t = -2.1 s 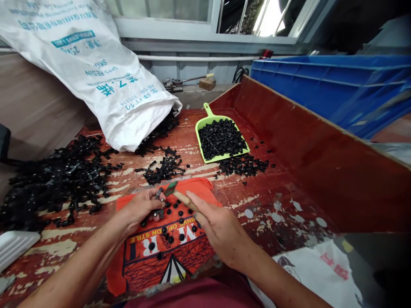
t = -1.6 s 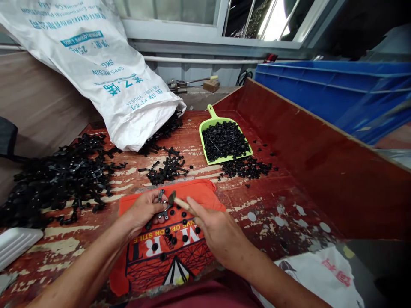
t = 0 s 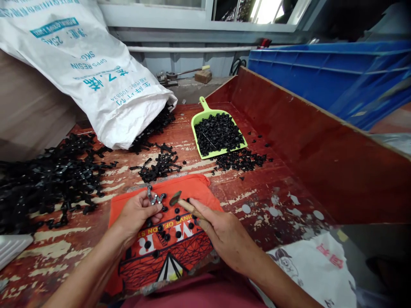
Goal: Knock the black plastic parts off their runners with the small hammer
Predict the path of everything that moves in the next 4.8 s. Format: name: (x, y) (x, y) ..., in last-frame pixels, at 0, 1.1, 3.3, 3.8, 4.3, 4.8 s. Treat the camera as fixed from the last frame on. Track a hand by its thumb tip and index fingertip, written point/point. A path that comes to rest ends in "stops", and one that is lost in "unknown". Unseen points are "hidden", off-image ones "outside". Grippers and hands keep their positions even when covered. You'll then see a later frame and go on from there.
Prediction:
small wooden-handled hammer: (186, 205) (174, 210) (231, 189) (229, 190) (230, 191) (220, 191)
right hand: (202, 219)/(189, 199) (194, 222)/(182, 202) (239, 199)/(230, 184) (238, 201)/(230, 188) (239, 201)/(230, 187) (234, 206)/(223, 188)

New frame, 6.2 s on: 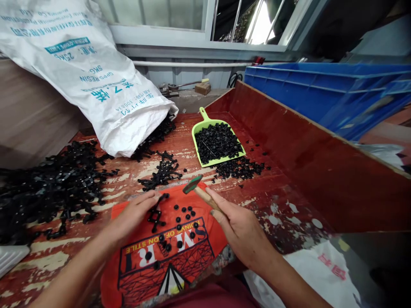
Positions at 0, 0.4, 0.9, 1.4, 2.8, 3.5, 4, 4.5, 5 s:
small wooden-handled hammer: (202, 193) (208, 203) (203, 204) (202, 206) (200, 191) (205, 199) (204, 201) (196, 201) (187, 202)
black plastic runner: (156, 210) (163, 202) (167, 199) stops
left hand: (161, 199)/(163, 203) (168, 203)/(163, 200) (177, 204)/(171, 205) (179, 203)/(171, 205) (178, 205)/(172, 203) (177, 202)/(168, 203) (180, 203)/(169, 204) stops
right hand: (218, 210)/(208, 187) (222, 217)/(209, 197) (217, 219)/(205, 198) (216, 221)/(205, 201) (214, 207)/(204, 184) (220, 214)/(209, 191) (219, 216)/(207, 195) (212, 215)/(198, 195) (205, 217)/(194, 196)

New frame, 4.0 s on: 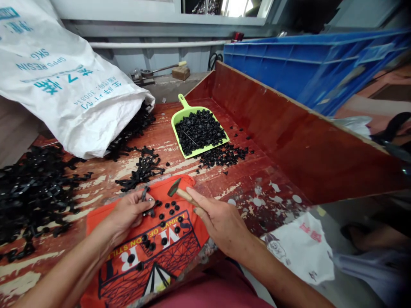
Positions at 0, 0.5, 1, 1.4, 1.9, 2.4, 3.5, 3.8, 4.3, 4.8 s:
small wooden-handled hammer: (184, 195) (174, 197) (166, 199) (166, 205) (166, 195) (190, 180) (194, 195) (176, 206) (190, 194) (193, 198)
left hand: (159, 201)/(149, 203) (160, 203)/(151, 203) (159, 202)/(151, 203) (159, 202)/(149, 204) (159, 200)/(149, 204) (157, 205)/(151, 199) (169, 199)/(154, 196) (167, 200)/(154, 195) (161, 199)/(153, 196) (160, 201)/(151, 197)
right hand: (200, 208)/(187, 189) (192, 209)/(176, 190) (186, 211)/(173, 192) (190, 213)/(172, 195) (184, 209)/(169, 188) (203, 195)/(191, 173) (208, 207)/(197, 188) (195, 218)/(183, 198) (204, 209)/(193, 187) (207, 209)/(195, 190)

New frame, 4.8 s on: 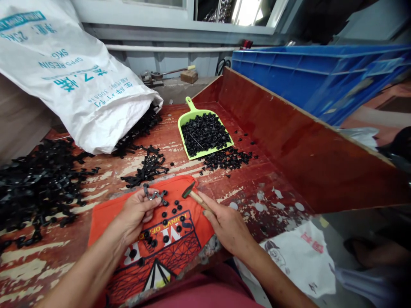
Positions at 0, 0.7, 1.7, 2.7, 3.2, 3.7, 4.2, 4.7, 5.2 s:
small wooden-handled hammer: (196, 198) (196, 198) (179, 201) (177, 197) (191, 190) (180, 196) (180, 188) (203, 191) (199, 197)
left hand: (165, 199)/(155, 194) (168, 197)/(155, 193) (165, 194)/(156, 195) (164, 196)/(154, 196) (154, 196)/(154, 193) (154, 197)/(154, 195) (155, 198)/(156, 194) (134, 195)/(135, 190) (159, 188)/(154, 194)
right hand: (210, 210)/(199, 190) (207, 209)/(198, 191) (193, 213)/(179, 195) (191, 216)/(179, 195) (204, 202)/(193, 180) (195, 208)/(183, 189) (192, 201)/(181, 182) (213, 202)/(204, 184) (211, 210)/(203, 190)

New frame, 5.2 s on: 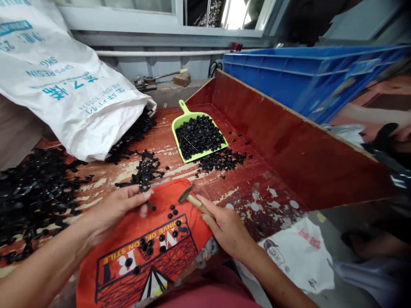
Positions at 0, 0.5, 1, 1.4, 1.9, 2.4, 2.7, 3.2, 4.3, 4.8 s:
small wooden-handled hammer: (194, 201) (193, 204) (193, 204) (193, 204) (194, 204) (194, 204) (195, 204) (185, 207) (196, 195) (209, 196)
black plastic runner: (147, 196) (161, 190) (158, 191) (157, 193) (156, 192) (159, 191) (160, 193) (157, 192) (152, 192) hidden
left hand: (153, 194)/(148, 201) (172, 207)/(170, 188) (176, 203)/(161, 197) (174, 203)/(161, 197) (170, 202)/(155, 202) (175, 203)/(158, 199) (177, 205)/(162, 197) (173, 200)/(162, 197) (165, 201)/(157, 196) unknown
right hand: (207, 213)/(198, 193) (206, 218)/(198, 197) (206, 219)/(198, 196) (206, 219)/(198, 197) (206, 219)/(197, 196) (206, 218)/(198, 196) (206, 216)/(198, 196) (198, 217)/(189, 200) (208, 207)/(196, 189) (218, 203)/(208, 190)

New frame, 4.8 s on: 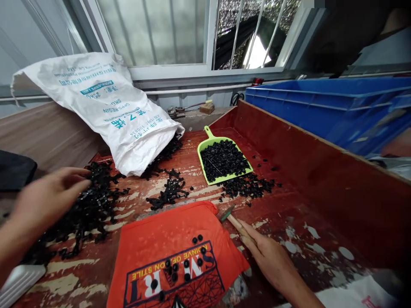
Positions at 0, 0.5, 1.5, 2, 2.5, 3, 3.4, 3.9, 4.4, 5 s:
small wooden-handled hammer: (235, 223) (235, 221) (236, 223) (235, 223) (235, 223) (235, 223) (235, 223) (236, 224) outside outside
black plastic runner: hidden hidden (165, 237) (167, 238) outside outside (148, 299) (150, 299) (148, 299) (145, 303)
right hand: (246, 233)/(234, 216) (246, 233)/(234, 215) (247, 236)/(236, 217) (246, 237)/(236, 217) (244, 237)/(237, 218) (244, 238)/(238, 220) (245, 238)/(238, 219) (245, 239)/(237, 219) outside outside

